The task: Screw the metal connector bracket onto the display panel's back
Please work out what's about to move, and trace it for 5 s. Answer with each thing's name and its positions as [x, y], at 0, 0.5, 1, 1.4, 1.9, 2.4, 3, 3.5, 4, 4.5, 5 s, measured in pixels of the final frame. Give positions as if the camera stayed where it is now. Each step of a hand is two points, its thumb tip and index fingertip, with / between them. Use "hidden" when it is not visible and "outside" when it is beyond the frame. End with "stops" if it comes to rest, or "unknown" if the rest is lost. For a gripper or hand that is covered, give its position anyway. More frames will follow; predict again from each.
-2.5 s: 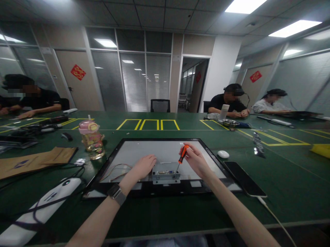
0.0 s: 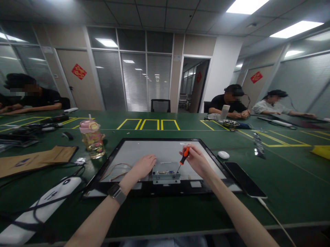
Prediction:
right hand: [191, 149]/[189, 147] [191, 149]/[188, 145] [190, 149]/[186, 144] [190, 148]/[186, 143] [190, 149]/[187, 144] [191, 147]/[188, 144] [191, 147]/[189, 145] [191, 148]/[188, 145] [190, 148]/[186, 143] stops

